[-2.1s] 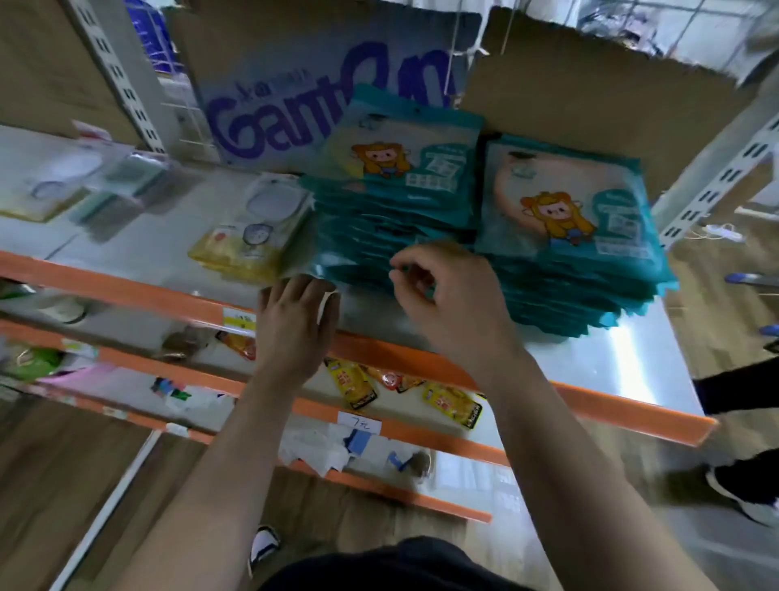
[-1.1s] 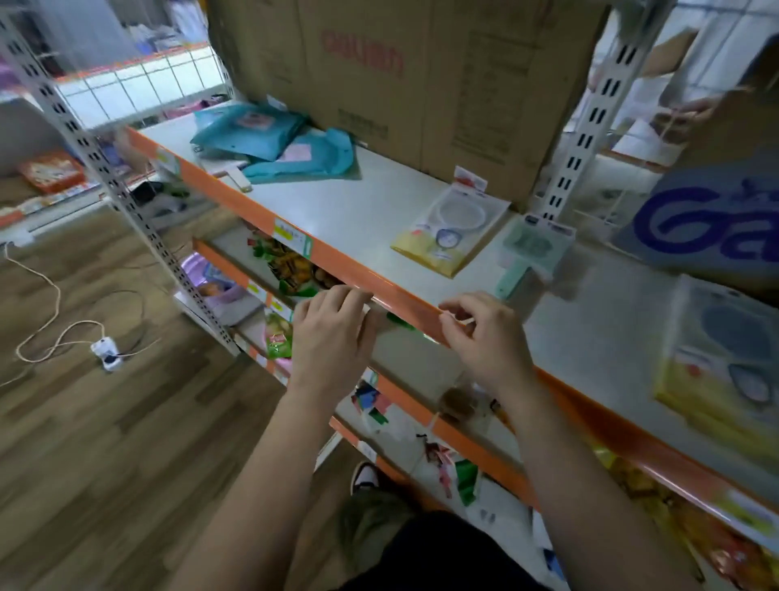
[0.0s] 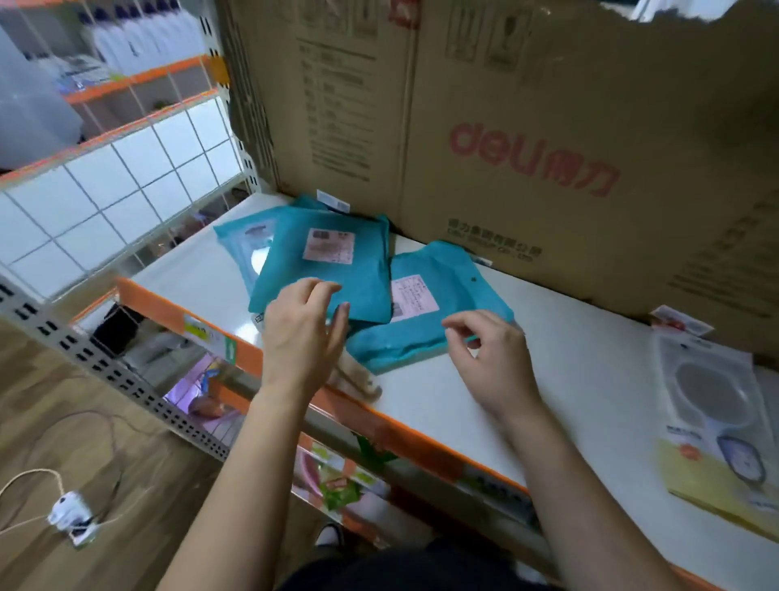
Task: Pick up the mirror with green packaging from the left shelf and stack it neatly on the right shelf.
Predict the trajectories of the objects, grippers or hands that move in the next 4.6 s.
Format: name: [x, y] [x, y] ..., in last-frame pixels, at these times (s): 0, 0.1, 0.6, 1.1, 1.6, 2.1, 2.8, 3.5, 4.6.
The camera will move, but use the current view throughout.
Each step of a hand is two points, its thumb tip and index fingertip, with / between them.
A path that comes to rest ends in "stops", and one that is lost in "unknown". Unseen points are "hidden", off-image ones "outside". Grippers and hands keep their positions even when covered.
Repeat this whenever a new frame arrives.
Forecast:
teal packaged mirror with orange rim: [326, 263] [326, 263] [341, 271] [353, 269] [384, 187] [375, 291] [421, 322] [411, 325] [651, 449]
teal packaged mirror with pale rim: [247, 244] [247, 244] [247, 244] [247, 244] [247, 244] [247, 244] [247, 244] [285, 241] [499, 293]
left hand: [340, 305]/[332, 291] [316, 285]/[306, 272] [306, 247]/[281, 223] [311, 235]/[309, 233] [315, 193]/[322, 176] [341, 243]/[339, 245] [277, 251]/[267, 254] [262, 240]/[251, 237] [446, 260]/[433, 284]
right hand: [454, 330]/[446, 324] [432, 320]/[424, 313] [403, 309]/[398, 303] [419, 321]/[416, 314] [462, 305]/[453, 293] [464, 297]/[451, 298] [464, 309]/[480, 295] [450, 308]/[456, 304] outside/[751, 514]

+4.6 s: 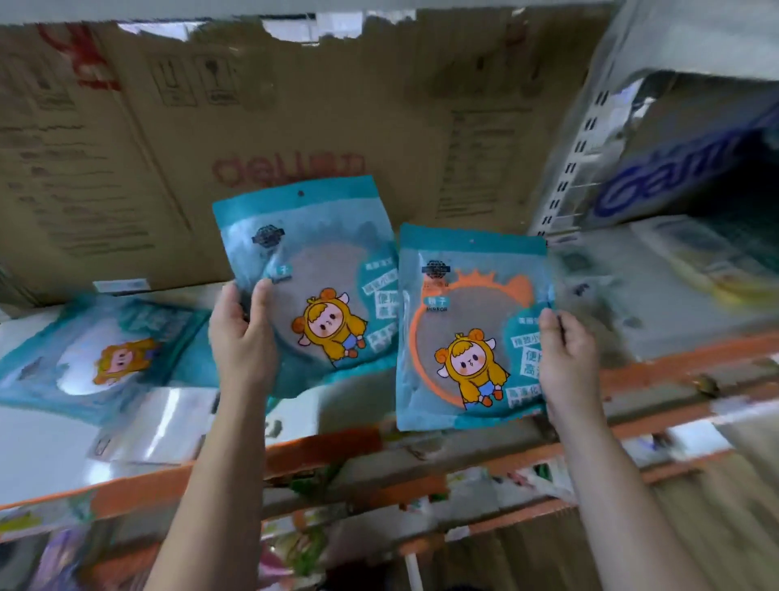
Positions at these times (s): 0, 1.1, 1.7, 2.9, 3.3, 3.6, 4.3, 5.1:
teal packaged mirror with orange rim: [475, 329] outside outside outside outside outside outside hidden
teal packaged mirror with pale rim: [319, 283] outside outside outside stops
left hand: [262, 279]/[264, 305] [760, 208]/[760, 226] outside outside outside outside outside outside/[747, 351]
right hand: [544, 309]/[529, 329] outside outside outside outside outside outside outside

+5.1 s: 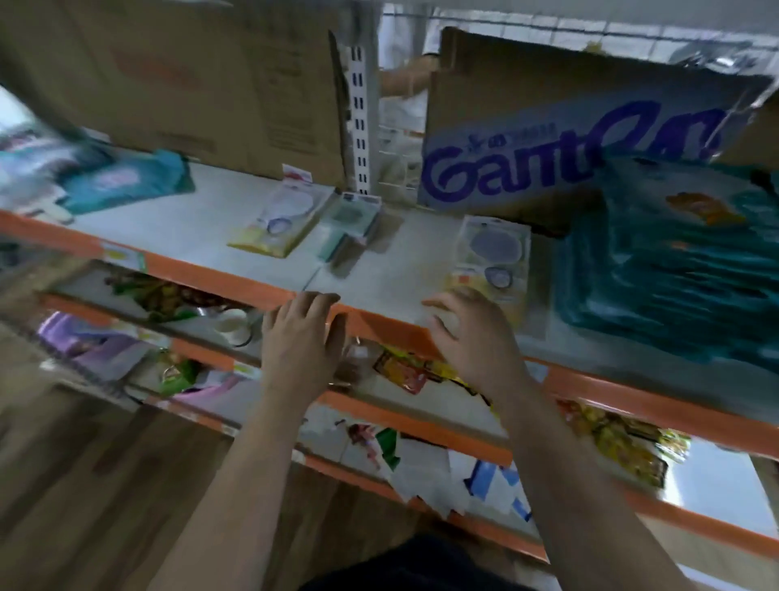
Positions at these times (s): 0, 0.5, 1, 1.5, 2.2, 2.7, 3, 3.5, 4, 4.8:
teal packaged mirror with pale rim: [43, 158] [43, 158] [43, 158] [43, 158] [43, 158] [43, 158] [64, 155] [40, 133] [138, 172] [251, 217]
cream square hand mirror: [37, 199] [37, 199] [37, 199] [37, 199] [43, 201] [68, 185] [88, 187] [111, 191] [199, 207] [350, 216]
left hand: [338, 316]/[333, 301] [159, 295]/[151, 276] [80, 215]/[70, 204] [33, 193]/[34, 191] outside [37, 158]/[19, 169] [42, 156]/[38, 172] [14, 135]/[8, 136] [112, 148]/[122, 164] [226, 188]/[233, 200]
right hand: [430, 312]/[423, 302] [257, 277]/[251, 270] [168, 193]/[164, 188] [114, 186]/[115, 182] [34, 197]/[69, 173] [74, 164]/[79, 164] [99, 167]/[101, 164] [123, 170]/[126, 167] [207, 191]/[215, 187] [359, 207]/[369, 197]

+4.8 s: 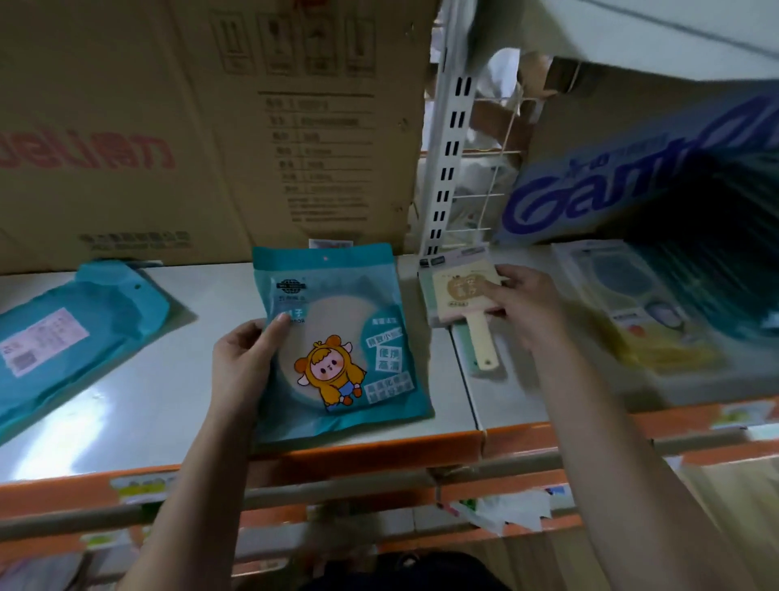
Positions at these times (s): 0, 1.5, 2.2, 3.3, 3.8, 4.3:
teal packaged mirror with pale rim: [338, 344] [352, 364] [579, 404] outside outside outside
left hand: [286, 315]/[291, 325] [294, 358]/[300, 364] [562, 401]/[532, 399] outside outside/[748, 208] [661, 367]/[620, 345]
right hand: [478, 282]/[484, 266] [517, 335]/[513, 325] [744, 407]/[736, 393] outside outside [726, 374]/[720, 369]

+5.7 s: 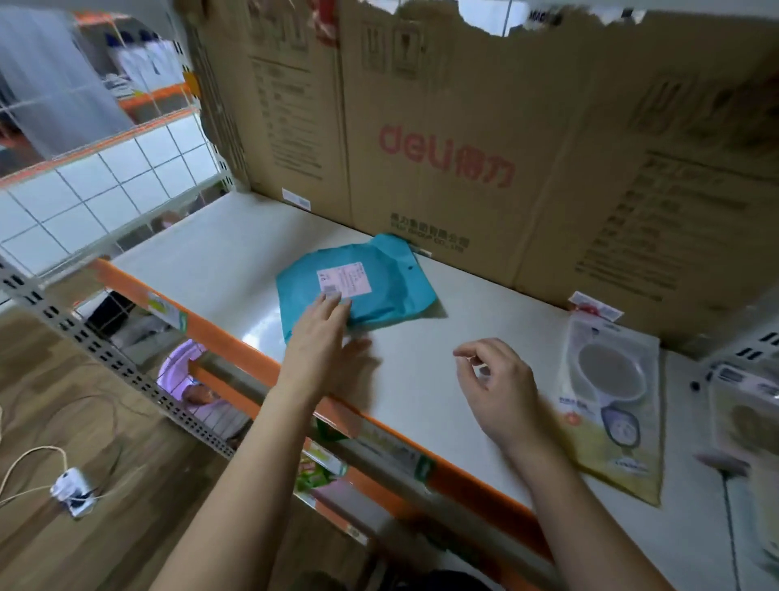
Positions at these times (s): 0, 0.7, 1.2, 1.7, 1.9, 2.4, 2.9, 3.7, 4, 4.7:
teal packaged mirror with orange rim: [353, 288] [354, 279] [351, 280] [415, 229] [421, 242] [442, 332] [443, 331] [436, 334] [460, 340] outside
hand mirror in white and yellow packet: [611, 400] [611, 400] [611, 400] [611, 400] [611, 400] [611, 400] [596, 391] [555, 412] [580, 437] outside
left hand: [367, 335]/[350, 293] [362, 296]/[351, 307] [373, 310]/[360, 305] [392, 245]/[378, 250] [385, 211]/[369, 229] [414, 305]/[400, 293] [406, 311]/[395, 296] [395, 312]/[396, 303] [417, 317]/[418, 308] [730, 500]/[736, 512]
right hand: [462, 358]/[454, 354] [449, 357]/[441, 348] [471, 376]/[461, 366] [502, 382]/[493, 374] [529, 395]/[520, 387] [600, 389]/[622, 390] [566, 385]/[623, 380] [572, 384]/[603, 385] [605, 410]/[610, 402] outside

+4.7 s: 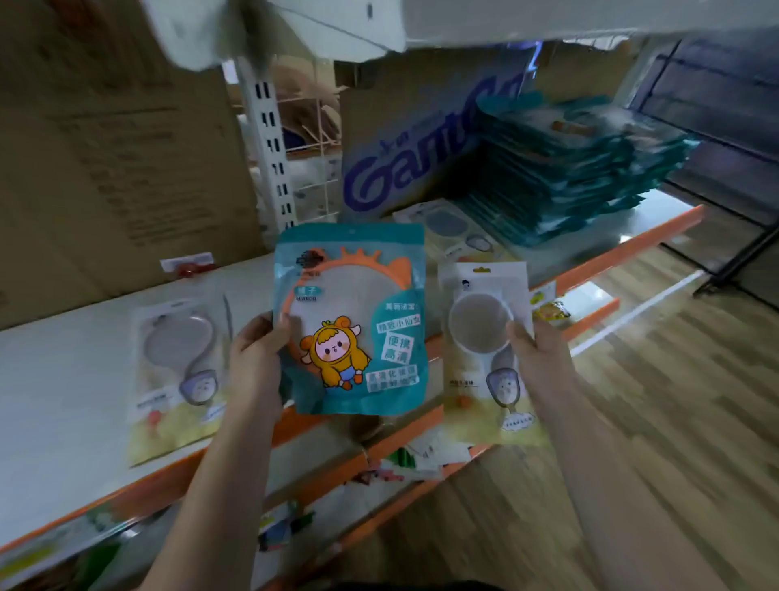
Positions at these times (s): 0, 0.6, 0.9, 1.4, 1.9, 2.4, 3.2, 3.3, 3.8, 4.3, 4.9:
teal packaged mirror with orange rim: [351, 319] [455, 247] [497, 187] [550, 116] [548, 123] [549, 125] [539, 120] stops
hand mirror in white and yellow packet: [489, 353] [580, 302] [605, 269] [639, 237] [644, 243] [648, 242] [506, 260] [475, 254] [394, 263] [387, 271] [387, 271]
left hand: [292, 318]/[295, 321] [417, 247]/[422, 248] [463, 192]/[476, 181] [549, 97]/[544, 104] [544, 110]/[541, 111] [530, 113]/[539, 123] [389, 292]/[368, 284] [366, 305]/[335, 293] [357, 318]/[319, 312] stops
right hand: [511, 322]/[504, 337] [591, 281]/[583, 283] [610, 251]/[606, 255] [632, 218]/[620, 229] [631, 219]/[615, 228] [634, 219]/[621, 227] [496, 235]/[495, 243] [465, 227]/[463, 231] [388, 243]/[388, 228] [380, 256]/[389, 233] [390, 252]/[392, 241]

